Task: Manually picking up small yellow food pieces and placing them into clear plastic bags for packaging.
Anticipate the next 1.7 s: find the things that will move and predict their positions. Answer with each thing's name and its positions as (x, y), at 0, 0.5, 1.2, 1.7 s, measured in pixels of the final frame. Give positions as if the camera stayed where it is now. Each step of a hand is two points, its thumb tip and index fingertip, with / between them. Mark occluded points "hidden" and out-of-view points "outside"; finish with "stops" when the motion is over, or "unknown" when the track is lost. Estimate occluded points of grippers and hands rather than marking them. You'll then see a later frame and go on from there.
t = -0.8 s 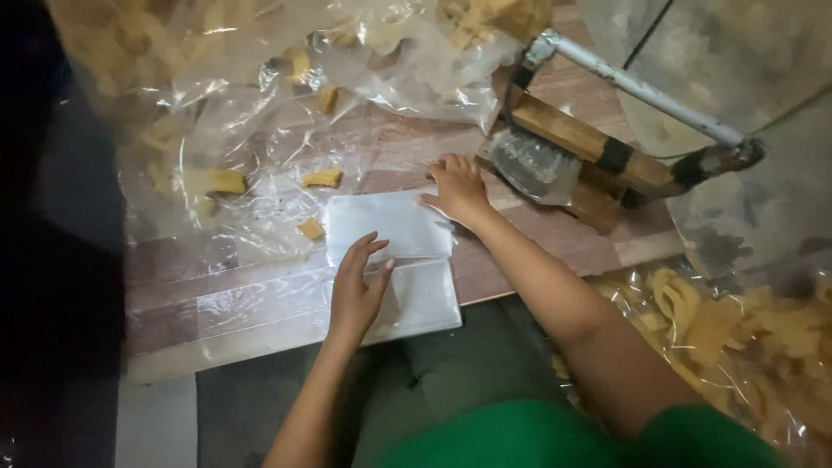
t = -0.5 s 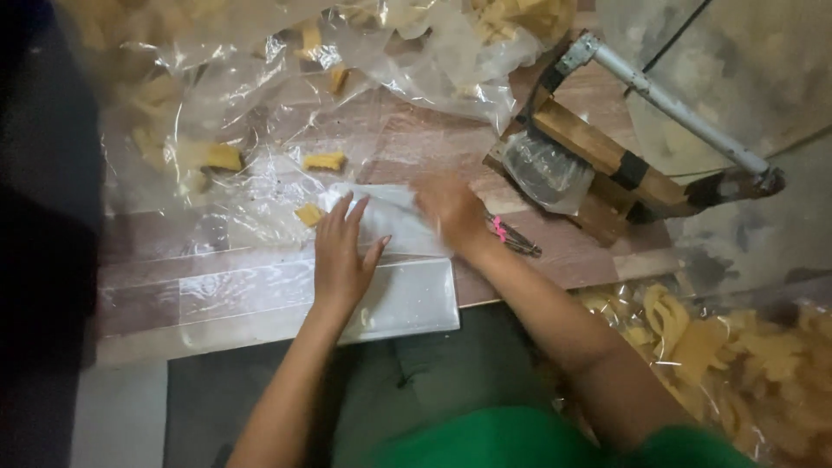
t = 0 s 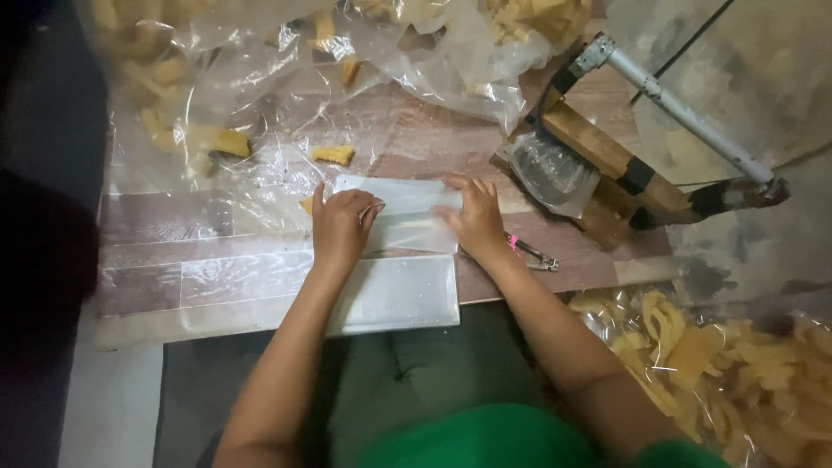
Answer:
clear plastic bag: (406, 208) (407, 212) (414, 216) (426, 273)
left hand: (381, 208)/(379, 205) (374, 202)/(375, 197) (357, 197)/(362, 219) (424, 269)/(414, 270)
right hand: (430, 210)/(446, 187) (449, 203)/(454, 188) (487, 198)/(475, 199) (423, 284)/(448, 287)

